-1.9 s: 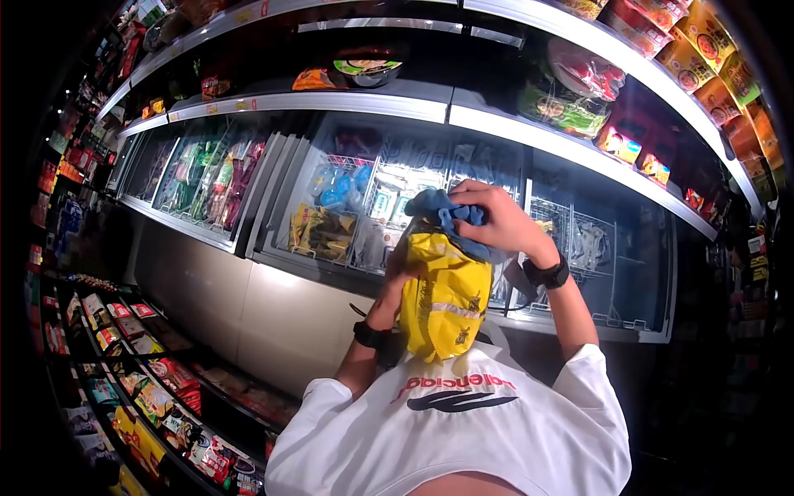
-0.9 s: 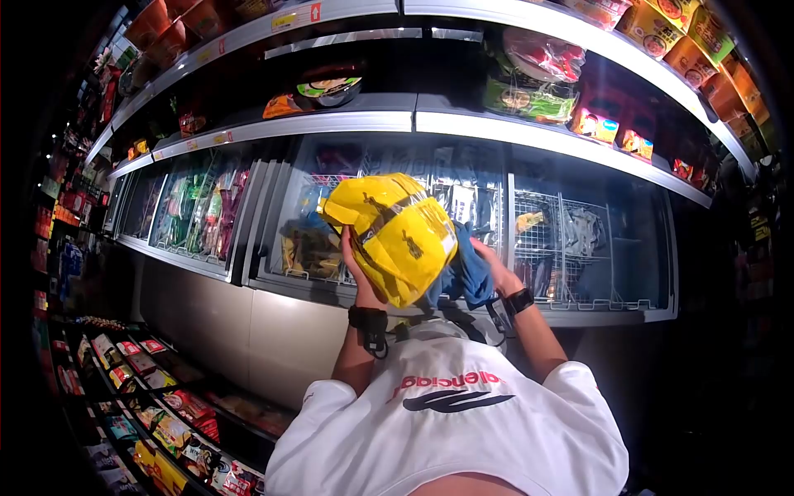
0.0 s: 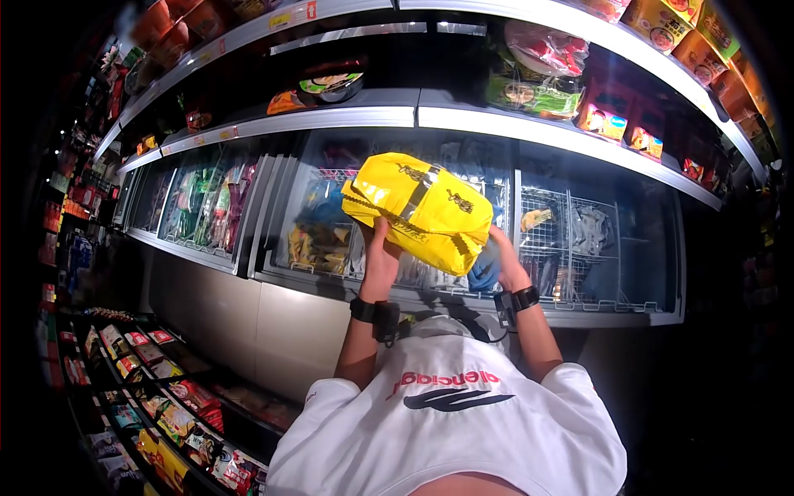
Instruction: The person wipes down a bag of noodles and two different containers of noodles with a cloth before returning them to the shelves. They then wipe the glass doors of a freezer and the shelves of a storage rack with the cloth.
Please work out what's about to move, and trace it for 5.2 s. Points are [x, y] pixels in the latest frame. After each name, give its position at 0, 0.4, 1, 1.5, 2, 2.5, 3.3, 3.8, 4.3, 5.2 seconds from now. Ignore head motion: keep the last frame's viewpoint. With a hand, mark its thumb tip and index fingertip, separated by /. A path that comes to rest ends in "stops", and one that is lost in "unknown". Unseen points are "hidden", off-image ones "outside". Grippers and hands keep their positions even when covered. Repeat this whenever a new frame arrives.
blue cloth: [485, 267] [496, 272] [494, 213] [494, 226] [517, 242] [514, 253] [480, 222] [420, 175] [396, 262] [337, 257]
yellow noodle bag: [418, 211] [440, 207] [420, 146] [434, 63] [431, 64] [431, 65] [441, 68] stops
left hand: [371, 219]/[383, 202] [355, 210]/[372, 195] [338, 163]/[380, 148] [380, 60]/[397, 62] [384, 87]/[376, 82] [454, 116]/[452, 91] [325, 275]/[309, 265] [200, 376]/[193, 375] [247, 279]/[259, 281] [244, 272]/[256, 278]
right hand: [487, 221]/[472, 221] [501, 221]/[482, 219] [508, 176]/[490, 174] [517, 204]/[500, 201] [538, 221]/[522, 217] [533, 226]/[519, 224] [475, 231]/[478, 206] [403, 181]/[412, 160] [398, 291]/[391, 269] [336, 281]/[336, 263]

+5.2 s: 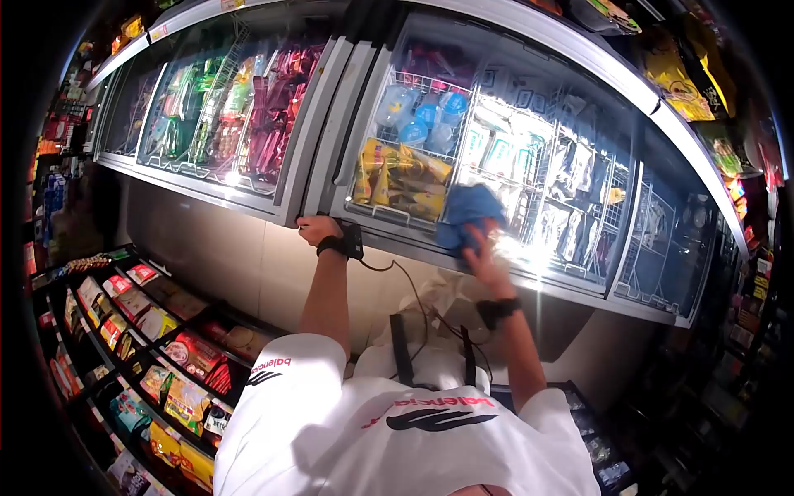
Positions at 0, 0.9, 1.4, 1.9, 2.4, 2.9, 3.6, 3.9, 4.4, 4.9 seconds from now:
blue cloth: [470, 217] [388, 209] [377, 167] [549, 234] [612, 215] [616, 231] [477, 109] [516, 204] [577, 224] [573, 219]
left hand: [296, 221]/[309, 225] [296, 220]/[305, 224] [299, 222]/[303, 227] [315, 219]/[307, 223] [338, 224]/[351, 219] [363, 238]/[369, 242] [361, 237]/[371, 242] [351, 205]/[336, 201] unknown
right hand: [466, 251]/[470, 226] [429, 230]/[423, 207] [371, 196]/[376, 168] [527, 253]/[546, 242] [593, 237]/[609, 219] [596, 258]/[613, 233] [480, 123]/[493, 98] [525, 238]/[526, 212] [566, 263]/[579, 241] [566, 245]/[582, 231]

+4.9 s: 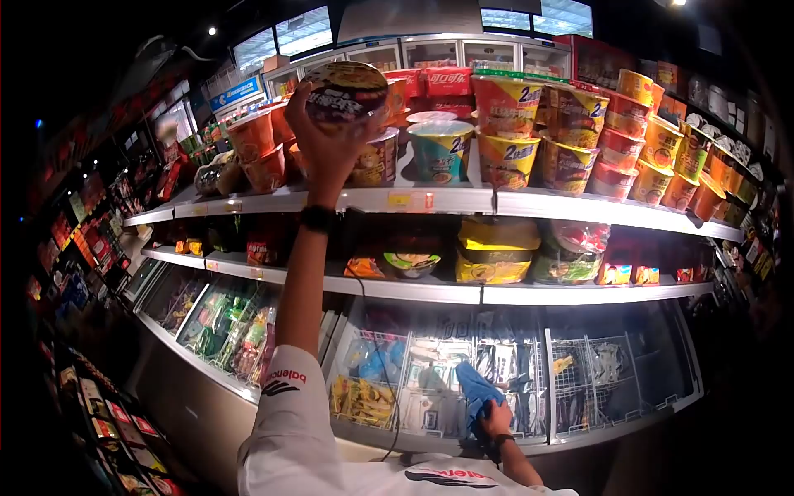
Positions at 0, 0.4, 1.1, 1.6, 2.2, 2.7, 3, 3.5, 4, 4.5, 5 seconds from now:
blue cloth: [479, 397] [471, 364] [410, 358] [413, 372] [423, 372] [413, 351] [418, 329] [420, 367] [451, 361] [487, 374] [490, 379]
purple noodle cup: [347, 99] [390, 339] [398, 340] [399, 336] [384, 331] [386, 325] [366, 318] [402, 311] [331, 188] [367, 113] [376, 116]
left hand: [375, 120]/[309, 86] [399, 367]/[348, 304] [406, 358]/[392, 320] [406, 377]/[373, 326] [404, 358]/[352, 325] [360, 341]/[355, 324] [345, 337]/[371, 323] [392, 340]/[366, 300] [348, 217]/[276, 184] [383, 106]/[335, 94] [499, 125]/[469, 75]
right hand: [479, 417]/[491, 402] [495, 360]/[484, 336] [414, 388]/[402, 353] [439, 341]/[433, 310] [439, 328]/[423, 318] [433, 317]/[430, 296] [392, 360]/[390, 328] [453, 305]/[421, 300] [476, 321]/[446, 322] [509, 343]/[495, 348] [513, 351]/[504, 356]

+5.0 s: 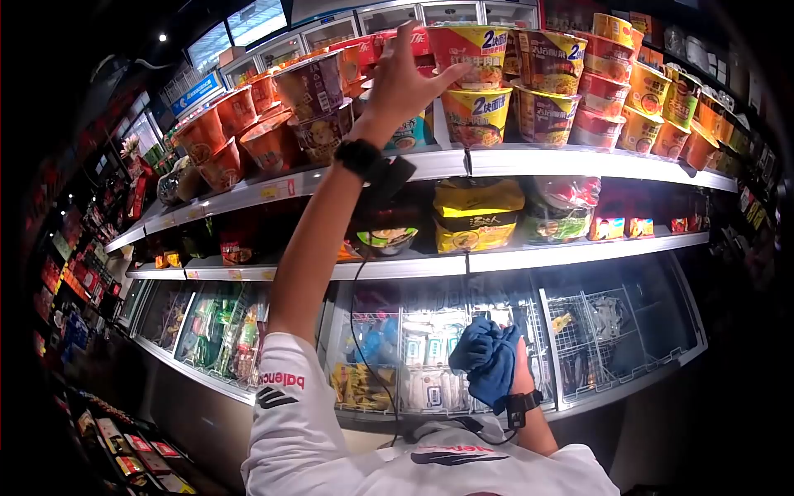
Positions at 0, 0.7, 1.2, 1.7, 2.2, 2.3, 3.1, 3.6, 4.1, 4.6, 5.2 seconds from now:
blue cloth: [486, 360] [510, 351] [430, 289] [430, 331] [425, 362] [429, 371] [513, 382] [454, 415] [434, 398] [566, 334] [567, 347]
red and yellow noodle cup: [470, 56] [446, 182] [397, 348] [405, 362] [403, 376] [406, 383] [499, 347] [434, 411] [403, 396] [539, 313] [545, 326]
left hand: [462, 75]/[419, 24] [468, 237]/[364, 160] [407, 365]/[392, 311] [426, 370]/[411, 328] [427, 383]/[409, 344] [431, 393]/[412, 358] [462, 428]/[470, 408] [400, 381]/[424, 372] [404, 399]/[406, 388] [530, 379]/[519, 342] [560, 347]/[571, 284]
right hand: [507, 326]/[498, 334] [545, 324]/[516, 315] [411, 353]/[397, 302] [435, 365]/[413, 334] [447, 346]/[427, 338] [447, 341]/[412, 348] [514, 368]/[501, 361] [495, 405]/[476, 394] [471, 385]/[450, 380] [580, 324]/[552, 312] [570, 309]/[548, 305]

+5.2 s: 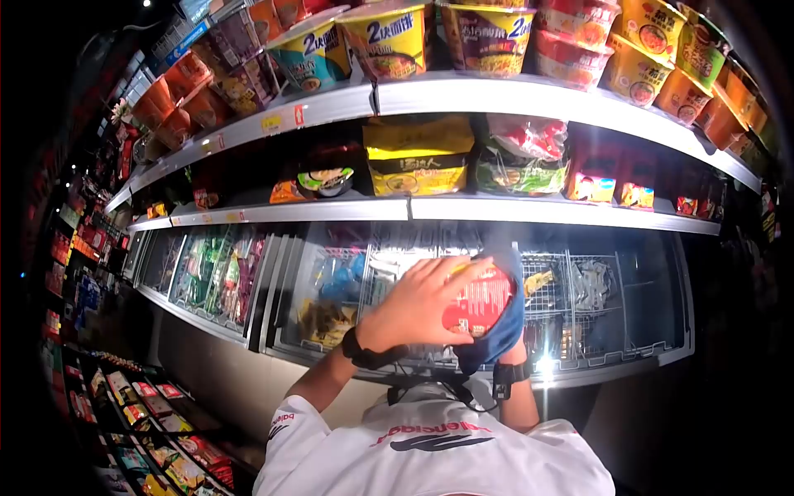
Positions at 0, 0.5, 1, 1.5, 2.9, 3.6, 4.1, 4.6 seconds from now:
blue cloth: [499, 329] [494, 321] [472, 340] [485, 342] [485, 343] [519, 346] [529, 355] [546, 346]
red and yellow noodle cup: [476, 298] [343, 147] outside outside outside stops
red and white noodle bowl: outside outside outside outside outside outside outside [636, 87]
left hand: [466, 336]/[488, 261] [320, 214]/[259, 110] outside outside outside outside outside [670, 184]/[642, 84]
right hand: [510, 284]/[486, 272] [523, 298]/[511, 295] [487, 338]/[496, 309] [508, 318]/[495, 314] [506, 320]/[493, 315] [545, 326]/[535, 321] [554, 336]/[543, 331] [573, 333]/[562, 322]

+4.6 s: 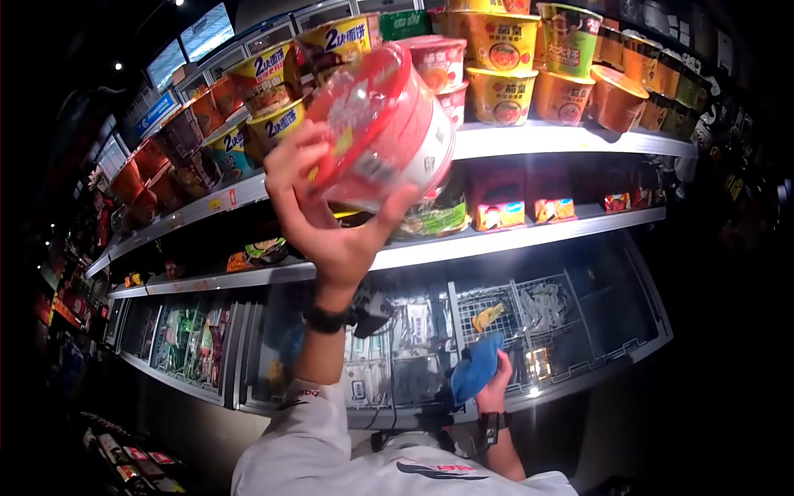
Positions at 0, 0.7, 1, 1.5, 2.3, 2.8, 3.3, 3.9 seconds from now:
blue cloth: [475, 368] [341, 378] [360, 394] [364, 447] [402, 414] [393, 393] [386, 432] [369, 402]
red and white noodle bowl: [378, 130] [285, 366] [291, 399] [329, 405] [363, 419] [349, 417] [348, 400] [314, 395]
left hand: [413, 191]/[319, 144] [240, 388]/[247, 330] [263, 432]/[255, 349] [315, 447]/[282, 368] [335, 416]/[335, 398] [319, 418]/[323, 388] [309, 400]/[315, 385] [283, 401]/[278, 383]
right hand: [500, 352]/[487, 344] [334, 414]/[327, 387] [353, 403]/[345, 382] [374, 394]/[361, 381] [384, 388]/[366, 381] [416, 371]/[374, 382] [391, 378]/[352, 390] [370, 405]/[364, 384]

